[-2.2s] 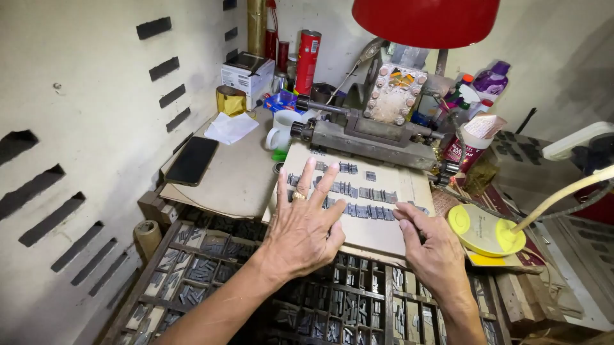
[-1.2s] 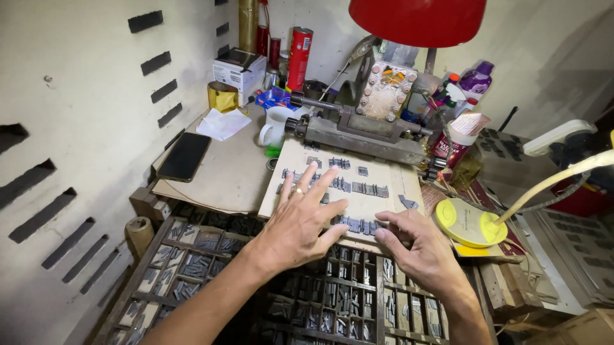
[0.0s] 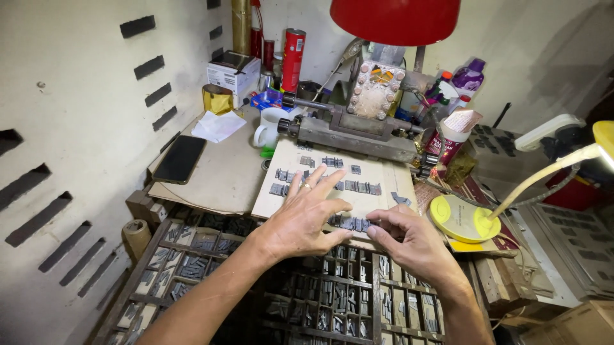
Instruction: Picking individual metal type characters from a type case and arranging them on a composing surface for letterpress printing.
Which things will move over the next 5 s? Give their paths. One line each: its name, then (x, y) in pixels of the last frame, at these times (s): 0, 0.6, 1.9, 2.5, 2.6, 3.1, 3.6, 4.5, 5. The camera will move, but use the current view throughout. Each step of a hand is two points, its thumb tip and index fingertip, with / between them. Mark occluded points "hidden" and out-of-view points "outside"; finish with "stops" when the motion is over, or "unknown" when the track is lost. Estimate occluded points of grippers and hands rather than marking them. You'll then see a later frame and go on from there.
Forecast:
left hand: (348, 237)/(346, 217) (355, 230)/(356, 225) (341, 229)/(338, 222) (362, 216)/(360, 210) (363, 207)/(363, 198) (392, 218)/(390, 212) (322, 212)/(330, 202) (331, 252)/(331, 219) (331, 254)/(330, 222)
right hand: (369, 231)/(362, 222) (402, 210)/(400, 197) (371, 223)/(369, 198) (386, 221)/(383, 208) (373, 237)/(371, 223) (404, 224)/(403, 209) (393, 242)/(388, 223) (383, 234)/(378, 219) (363, 234)/(361, 225)

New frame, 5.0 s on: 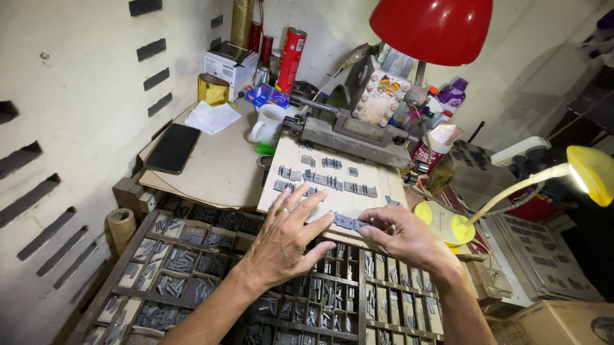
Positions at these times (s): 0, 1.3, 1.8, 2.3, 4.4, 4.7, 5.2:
small bunch of metal type: (363, 226) hidden outside outside outside (292, 344) outside
left hand: (330, 248)/(332, 217) (356, 278)/(357, 269) outside outside outside/(281, 335) outside/(300, 338) outside/(311, 338)
right hand: (361, 230)/(357, 222) (362, 285)/(361, 263) outside outside (437, 283)/(436, 278) (427, 274)/(424, 268) outside

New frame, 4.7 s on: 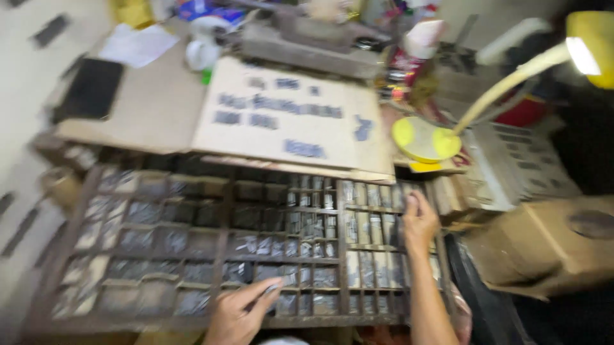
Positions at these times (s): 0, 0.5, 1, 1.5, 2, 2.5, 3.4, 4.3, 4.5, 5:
small bunch of metal type: (272, 287) (283, 295) (270, 297) (260, 300) (256, 299) (257, 299) (285, 289) (263, 312) (240, 325) outside
left hand: (276, 294)/(280, 281) (286, 302)/(288, 283) (275, 304)/(280, 293) (263, 302)/(268, 293) (261, 304)/(266, 292) (262, 304)/(267, 294) (281, 296)/(294, 278) (268, 317)/(275, 307) (240, 329)/(253, 320) outside
right hand: (410, 200)/(408, 194) (294, 305)/(288, 289) (312, 295)/(309, 293) (422, 247)/(420, 242) (408, 263)/(428, 246) (409, 270)/(434, 253) (328, 264)/(323, 255) (300, 288)/(298, 285) (266, 278)/(266, 277) (156, 310)/(148, 303)

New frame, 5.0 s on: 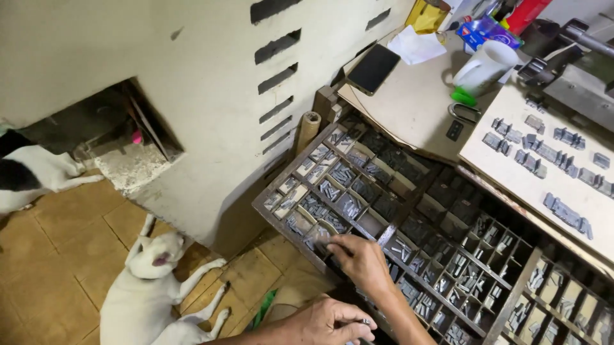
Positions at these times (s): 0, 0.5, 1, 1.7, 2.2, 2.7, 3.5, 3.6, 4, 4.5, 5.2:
small bunch of metal type: (364, 322) (371, 312) (366, 314) (436, 337) outside outside (416, 327) (414, 326) (428, 332) (437, 343) (419, 328)
left hand: (366, 325)/(375, 326) (374, 319)/(383, 315) (375, 320)/(378, 319) (435, 344)/(447, 334) outside/(457, 339) outside (421, 337)/(428, 329) (418, 336)/(426, 329) (428, 337)/(438, 331) outside/(448, 335) (420, 332)/(428, 326)
right hand: (330, 249)/(326, 240) (398, 301)/(412, 279) (432, 326)/(434, 322) outside outside/(449, 344) outside outside outside outside outside/(443, 338) outside

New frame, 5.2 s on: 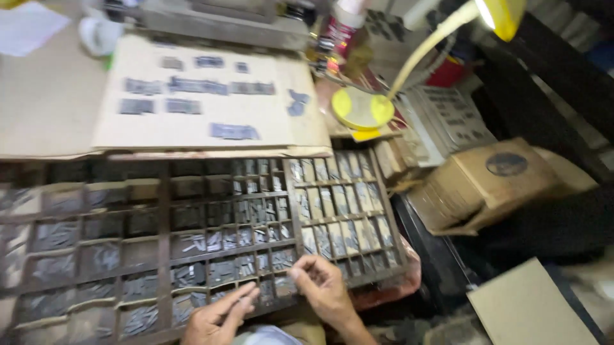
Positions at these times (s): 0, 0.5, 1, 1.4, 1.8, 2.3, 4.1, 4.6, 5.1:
small bunch of metal type: (248, 294) (236, 291) (241, 290) (262, 293) (255, 303) (256, 303) hidden hidden hidden
left hand: (248, 298)/(254, 284) (246, 289)/(251, 278) (249, 295)/(255, 281) (257, 303)/(263, 282) (256, 308)/(262, 284) (257, 310)/(264, 285) (227, 289)/(231, 273) (46, 210)/(41, 210) (27, 214)/(32, 204)
right hand: (297, 271)/(297, 271) (410, 266)/(410, 256) (406, 262)/(408, 247) (272, 305)/(265, 293) (259, 314)/(254, 295) (258, 313)/(252, 296) unknown

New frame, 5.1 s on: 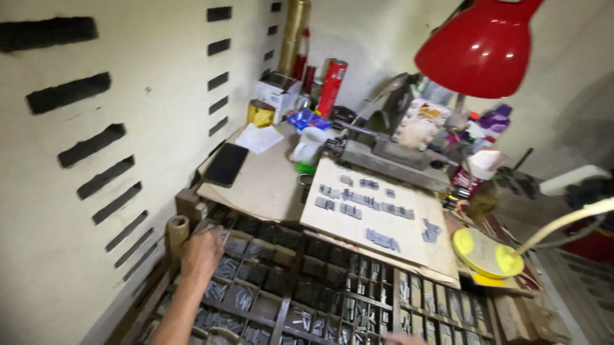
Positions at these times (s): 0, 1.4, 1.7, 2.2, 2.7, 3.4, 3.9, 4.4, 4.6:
short stack of metal type: hidden hidden hidden hidden hidden hidden (388, 288) outside outside
left hand: (217, 242)/(222, 236) (274, 304)/(276, 293) (302, 307)/(304, 294) (359, 317)/(367, 309) (349, 334)/(352, 316) (366, 320)/(369, 301) (373, 304)/(380, 284) outside outside
right hand: (397, 339)/(389, 327) (403, 249)/(409, 233) (410, 248)/(411, 244) (396, 304)/(392, 296) (403, 252)/(399, 215) (403, 263)/(410, 229) (403, 298)/(408, 266) outside outside

